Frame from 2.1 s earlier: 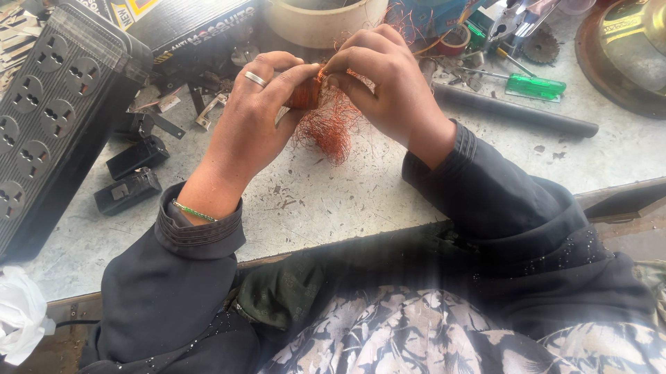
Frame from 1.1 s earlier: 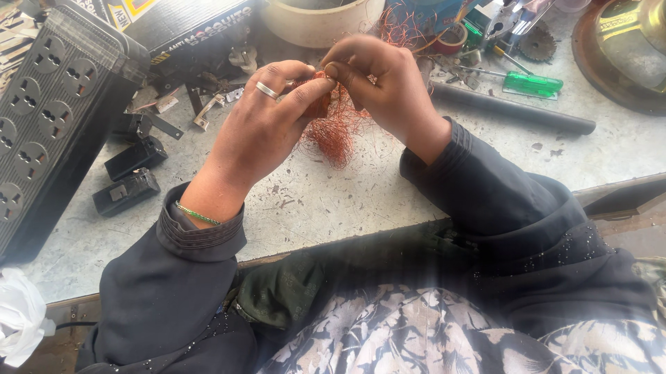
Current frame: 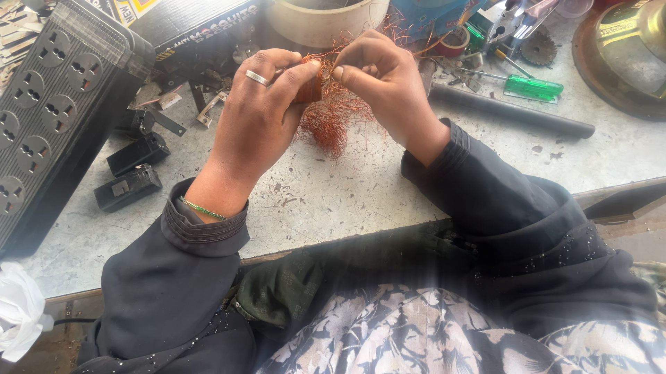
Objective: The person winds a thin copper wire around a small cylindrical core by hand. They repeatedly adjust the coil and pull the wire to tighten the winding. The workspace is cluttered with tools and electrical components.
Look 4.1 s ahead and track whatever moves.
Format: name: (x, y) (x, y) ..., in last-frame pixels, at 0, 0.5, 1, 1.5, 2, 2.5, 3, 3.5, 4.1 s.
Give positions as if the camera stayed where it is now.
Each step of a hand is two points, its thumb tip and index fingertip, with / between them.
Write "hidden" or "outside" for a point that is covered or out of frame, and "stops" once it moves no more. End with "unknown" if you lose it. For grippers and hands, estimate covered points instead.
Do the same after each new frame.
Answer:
copper wire coil on small core: (309, 86) (310, 85) (296, 89) (294, 88) (294, 86) (280, 77) (281, 76) (298, 103) (293, 94)
tangle of loose copper wire: (329, 122) (328, 119) (329, 134) (339, 127) (336, 129) (344, 127) (339, 134) (337, 141) (337, 133)
left hand: (298, 97)/(313, 66) (297, 96)/(313, 65) (307, 103)/(296, 58) (307, 101)/(291, 64) (305, 99)/(290, 65) (290, 98)/(282, 61) (293, 96)/(288, 51) (308, 123)/(302, 76) (298, 124)/(294, 73)
right hand: (340, 74)/(340, 73) (344, 74)/(342, 75) (338, 125)/(338, 122) (330, 89)/(336, 59) (323, 108)/(328, 102) (307, 112)/(331, 92) (326, 80)/(306, 50) (335, 88)/(321, 79) (343, 79)/(326, 66)

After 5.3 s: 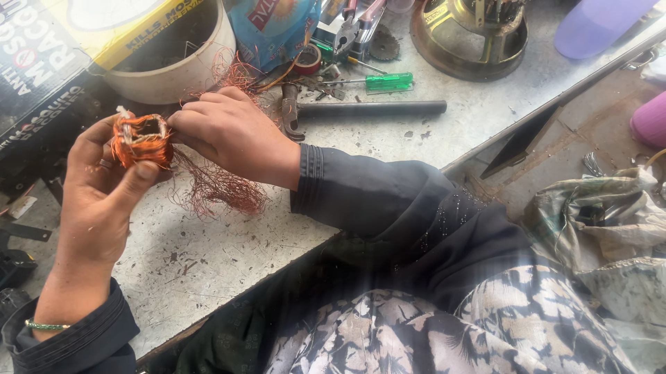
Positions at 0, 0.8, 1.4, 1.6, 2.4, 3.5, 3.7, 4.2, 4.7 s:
copper wire coil on small core: (142, 141) (137, 143) (139, 145) (137, 150) (151, 147) (178, 154) (176, 154) (167, 155) (192, 158)
tangle of loose copper wire: (221, 184) (218, 193) (218, 193) (218, 193) (208, 199) (205, 188) (206, 187) (204, 191) (222, 177)
left hand: (150, 166)/(133, 124) (154, 164)/(129, 129) (152, 163)/(126, 131) (155, 171)/(131, 136) (183, 161)/(143, 122) (186, 171)/(171, 127) (188, 172)/(170, 126) (187, 169)/(160, 125) (187, 173)/(188, 134)
right hand: (179, 143)/(173, 125) (179, 140)/(152, 102) (168, 170)/(151, 127) (169, 169)/(154, 133) (183, 165)/(174, 158) (187, 130)/(179, 126) (186, 125)/(179, 121) (184, 144)/(179, 135) (199, 80)/(205, 78)

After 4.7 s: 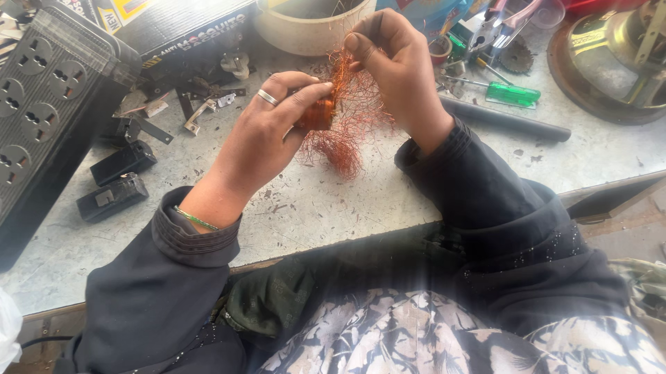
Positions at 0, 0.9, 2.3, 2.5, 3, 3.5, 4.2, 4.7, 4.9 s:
copper wire coil on small core: (317, 111) (307, 105) (296, 95) (300, 105) (316, 109) (304, 101) (308, 104) (289, 81) (286, 82)
tangle of loose copper wire: (343, 137) (341, 142) (348, 138) (346, 139) (341, 141) (338, 146) (339, 153) (332, 146) (325, 144)
left hand: (304, 124)/(327, 88) (306, 123)/(308, 88) (300, 117)/(284, 83) (296, 118)/(297, 83) (301, 122)/(319, 92) (313, 124)/(309, 76) (315, 132)/(319, 82) (304, 105)/(290, 63) (301, 106)/(283, 62)
right hand: (349, 39)/(352, 39) (341, 42)/(333, 46) (320, 72)/(309, 69) (333, 60)/(313, 65) outside/(398, 24) (353, 33)/(361, 30) (327, 70)/(325, 66) (335, 72)/(330, 69) (335, 85)/(334, 77)

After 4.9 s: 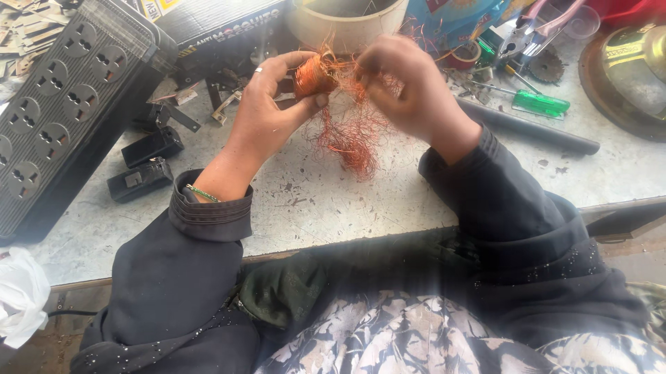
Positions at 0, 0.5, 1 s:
copper wire coil on small core: (315, 77) (317, 83) (329, 91)
left hand: (329, 101)/(314, 58) (322, 103)/(315, 55) (328, 111)/(330, 67)
right hand: (363, 83)/(362, 74) (340, 101)/(365, 34) (368, 59)/(362, 52)

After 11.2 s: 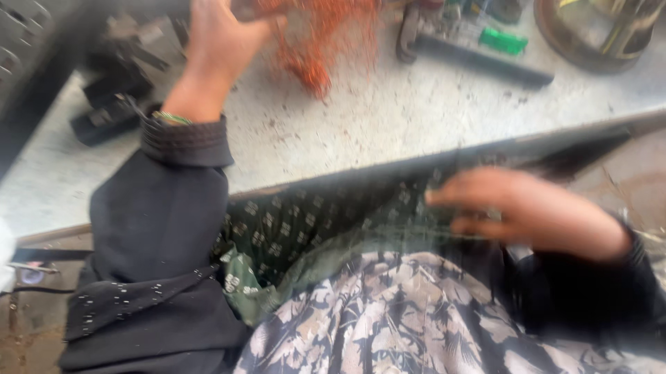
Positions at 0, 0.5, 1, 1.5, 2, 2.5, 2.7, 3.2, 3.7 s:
copper wire coil on small core: (253, 7) outside outside outside outside outside (319, 4) outside outside
tangle of loose copper wire: (312, 52) (312, 52) (351, 36) (304, 49) (331, 49) (341, 67) (348, 68) (354, 64) (358, 32)
left hand: (283, 17)/outside outside outside outside (319, 10)/outside (321, 37)/outside (323, 43)/outside outside outside
right hand: (459, 232)/(431, 203) (298, 13)/outside outside (356, 33)/(331, 23) outside outside outside (358, 10)/outside outside

